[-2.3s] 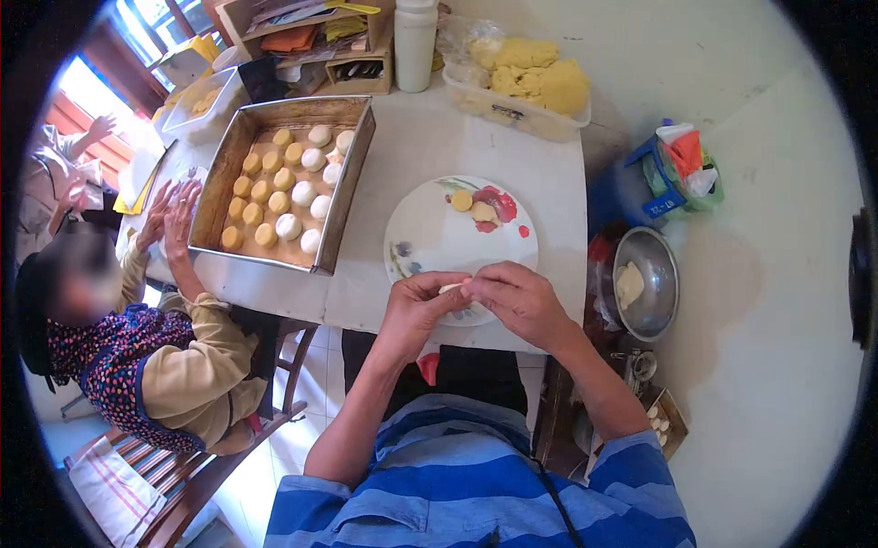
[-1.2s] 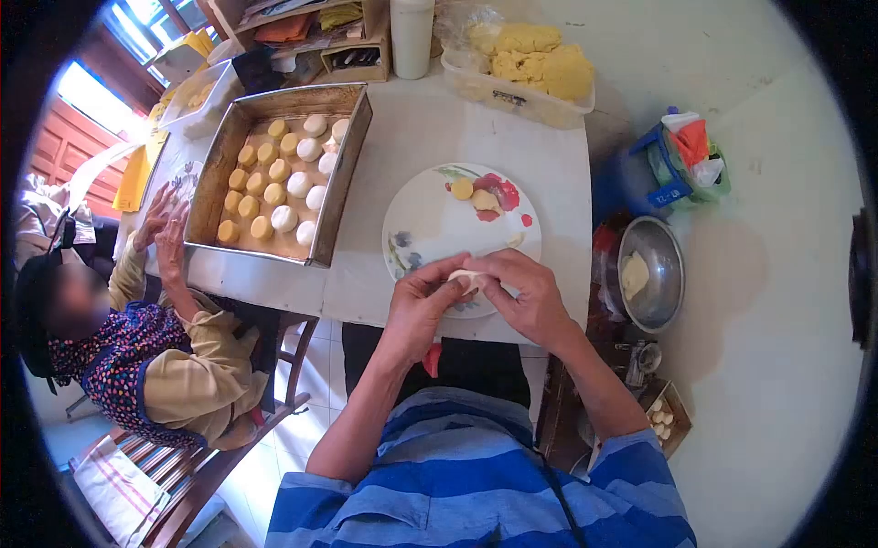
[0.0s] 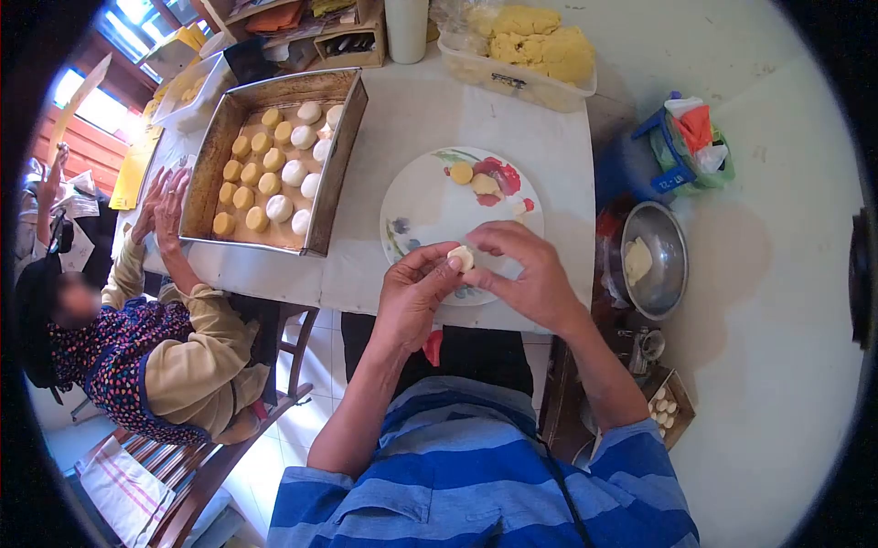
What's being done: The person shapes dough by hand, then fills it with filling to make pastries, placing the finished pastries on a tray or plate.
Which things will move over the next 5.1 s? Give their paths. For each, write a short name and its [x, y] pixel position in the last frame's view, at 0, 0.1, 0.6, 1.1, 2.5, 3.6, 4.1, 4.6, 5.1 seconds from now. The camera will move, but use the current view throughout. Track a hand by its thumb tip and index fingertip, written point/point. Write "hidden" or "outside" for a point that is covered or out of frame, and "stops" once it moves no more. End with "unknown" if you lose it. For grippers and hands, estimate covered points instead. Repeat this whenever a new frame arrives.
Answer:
small pale dough piece: [461, 258] [464, 261] [463, 275] [432, 232] [419, 190] stops
pale dough wrapper: [484, 184] [484, 184] [484, 184] [484, 184] [481, 184] [464, 223] [465, 234] [473, 216] hidden
left hand: [451, 260]/[456, 248] [457, 260]/[460, 248] [471, 280]/[475, 266] [437, 238]/[435, 226] [466, 226]/[449, 198] [463, 221]/[464, 214] [475, 237]/[478, 225] [483, 221]/[480, 209] [456, 206]/[460, 180]
right hand: [472, 267]/[475, 236] [465, 280]/[467, 248] [485, 287]/[476, 268] [518, 244]/[510, 228] [500, 195]/[500, 181] [479, 224]/[474, 217] [491, 246]/[481, 232] [541, 213]/[539, 199] [527, 233]/[525, 221]

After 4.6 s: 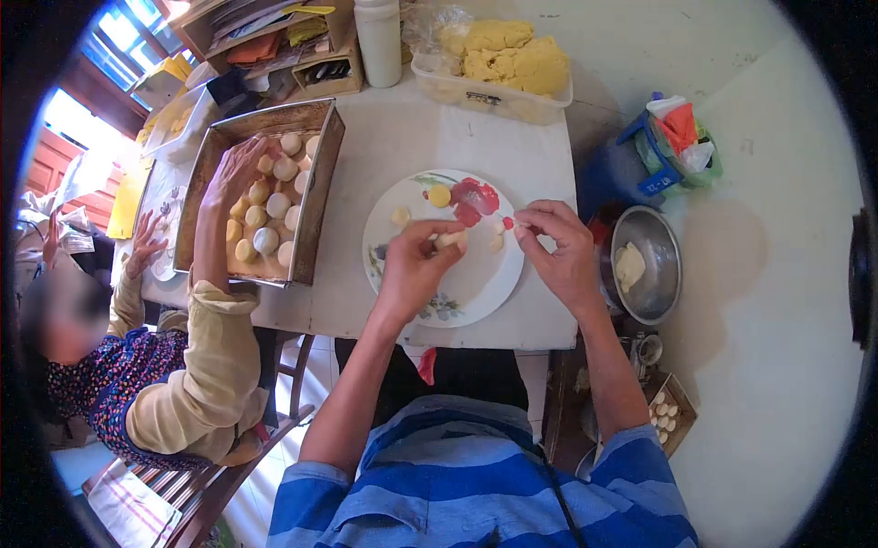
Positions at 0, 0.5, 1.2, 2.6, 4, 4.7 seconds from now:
pale dough wrapper: [451, 241] hidden hidden [437, 263] stops
left hand: [463, 245]/[460, 232] [434, 232]/[436, 206] [435, 294]/[426, 255] [427, 282]/[413, 239] [440, 289]/[439, 252] [440, 291]/[439, 251]
right hand: [521, 233]/[518, 219] [508, 254]/[505, 242] [451, 268]/[444, 256] [470, 284]/[446, 256] [466, 287]/[449, 254] [468, 284]/[451, 251]

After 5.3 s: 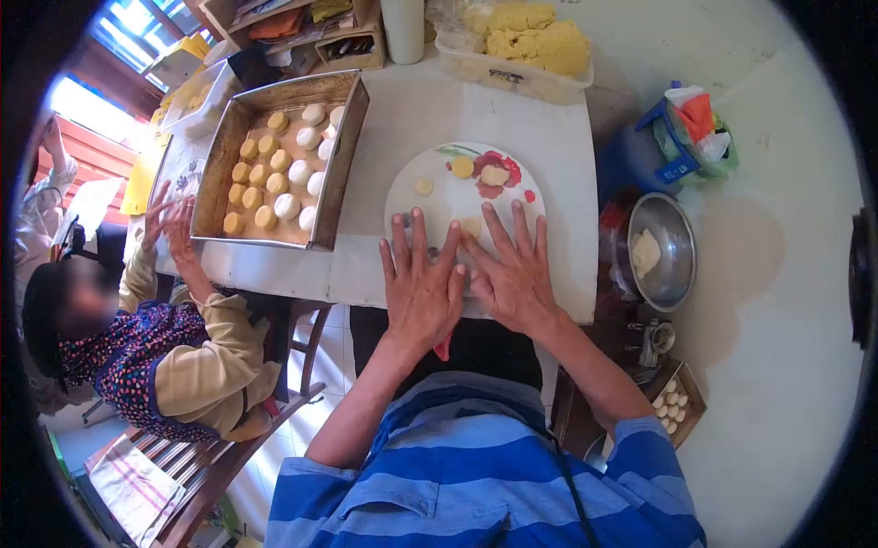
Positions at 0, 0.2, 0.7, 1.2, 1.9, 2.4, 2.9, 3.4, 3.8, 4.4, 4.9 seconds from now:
left hand: [457, 266]/[456, 225] [461, 270]/[460, 229] [460, 264]/[456, 225] [454, 246]/[451, 205] [459, 264]/[455, 220] [467, 274]/[459, 236] [470, 261]/[459, 223] [469, 262]/[460, 219] [481, 271]/[471, 230] [475, 281]/[459, 245] [465, 266]/[452, 229]
right hand: [475, 274]/[467, 237] [478, 273]/[471, 234] [487, 264]/[475, 228] [479, 258]/[468, 223] [491, 267]/[478, 234] [488, 274]/[476, 239] [489, 260]/[480, 227] [485, 250]/[473, 220] [499, 256]/[488, 227] [491, 278]/[481, 243] [485, 266]/[473, 233]

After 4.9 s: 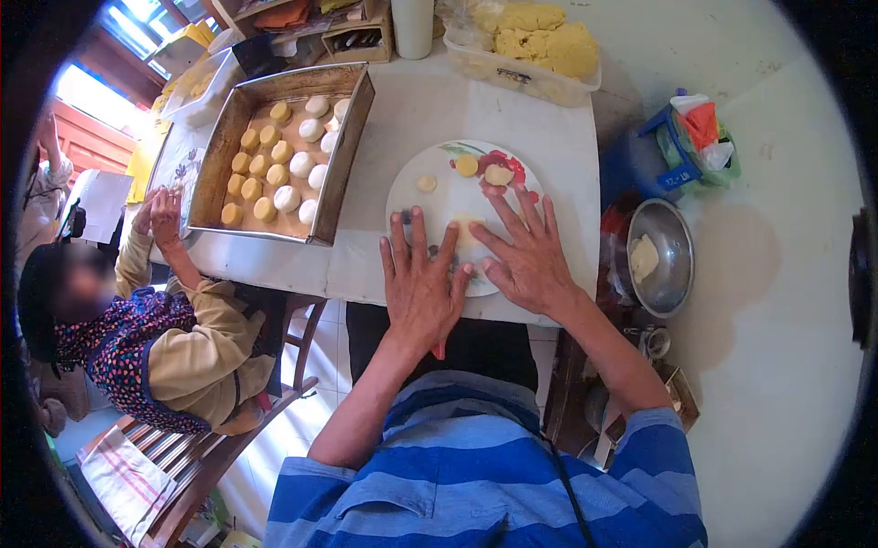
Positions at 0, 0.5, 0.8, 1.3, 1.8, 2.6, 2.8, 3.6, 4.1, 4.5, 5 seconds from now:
yellow filling disc: [466, 164] [466, 164] [466, 164] [466, 164] [466, 164] [474, 214] [470, 229] stops
left hand: [465, 264]/[454, 227] [466, 259]/[456, 216] [478, 268]/[467, 225] [482, 285]/[470, 246] [468, 271]/[453, 232] [419, 228]/[403, 195] [421, 231]/[406, 197] [450, 229]/[440, 217] [453, 228]/[451, 216] [453, 230]/[453, 220] [451, 235]/[454, 223]
right hand: [486, 266]/[474, 232] [481, 249]/[468, 217] [499, 253]/[483, 222] [496, 273]/[487, 241] [497, 262]/[486, 230] [473, 230]/[468, 200] [470, 245]/[466, 219] [467, 212]/[460, 204] [462, 212]/[466, 209] [480, 225]/[469, 217] [485, 238]/[467, 222]

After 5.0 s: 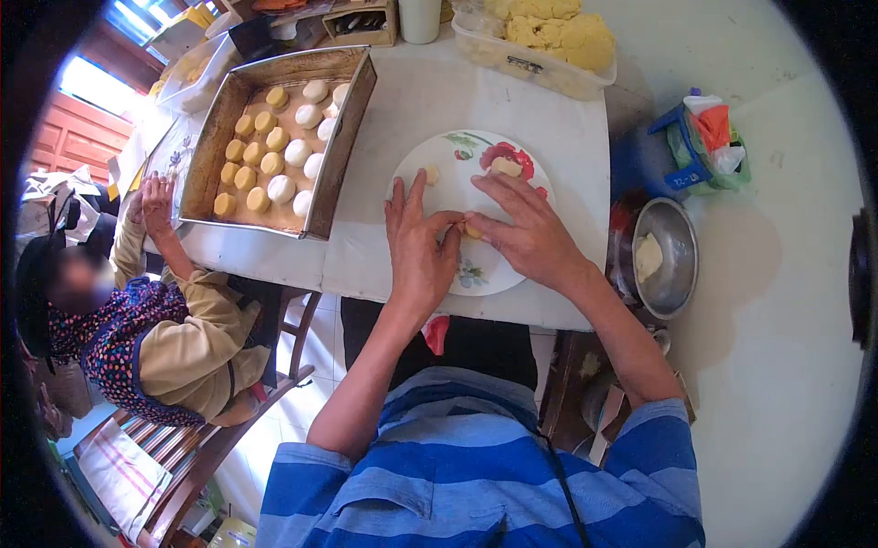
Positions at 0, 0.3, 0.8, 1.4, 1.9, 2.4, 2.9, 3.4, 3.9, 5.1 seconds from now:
pale dough wrapper: [466, 225] [466, 226] [474, 219] [475, 219] [472, 220] [481, 222] [478, 219] [476, 249] [491, 253] [474, 247]
yellow filling disc: [473, 229] [473, 229] [476, 225] [477, 224] [474, 226] [485, 227] [482, 220] [478, 238] [497, 247] [475, 246]
left hand: [454, 230]/[457, 218] [454, 232]/[458, 218] [478, 240]/[460, 199] [479, 238]/[459, 192] [480, 237]/[461, 195] [477, 233]/[469, 209] [482, 214]/[477, 207] [471, 223]/[481, 225] [486, 242]/[489, 241] [451, 235]/[467, 227]
right hand: [490, 235]/[472, 218] [489, 237]/[472, 222] [499, 216]/[479, 204] [500, 215]/[484, 200] [505, 240]/[487, 214] [532, 234]/[527, 200] [531, 244]/[525, 210] [500, 272]/[492, 263] [496, 265]/[498, 216] [491, 273]/[484, 261]

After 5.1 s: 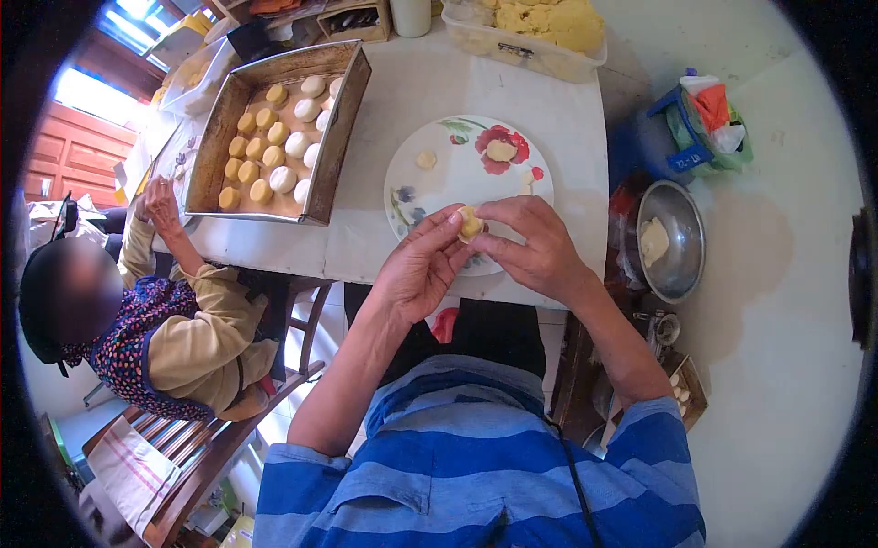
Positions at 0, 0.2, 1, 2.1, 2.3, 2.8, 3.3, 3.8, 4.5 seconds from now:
small pale dough piece: [425, 160] [425, 160] [425, 160] [425, 160] [425, 160] [425, 160] [425, 160] [428, 165] [457, 168]
left hand: [446, 214]/[463, 207] [441, 215]/[457, 210] [456, 221]/[466, 210] [459, 223]/[470, 212] [458, 220]/[471, 209] [460, 222]/[472, 203] [472, 217]/[462, 186] [433, 186]/[417, 154] [445, 180]/[447, 164]
right hand: [487, 250]/[479, 237] [483, 247]/[480, 236] [478, 240]/[483, 218] [483, 221]/[479, 193] [479, 228]/[479, 191] [481, 239]/[481, 198] [452, 156]/[441, 145] [437, 164]/[438, 156] [465, 165]/[458, 171]

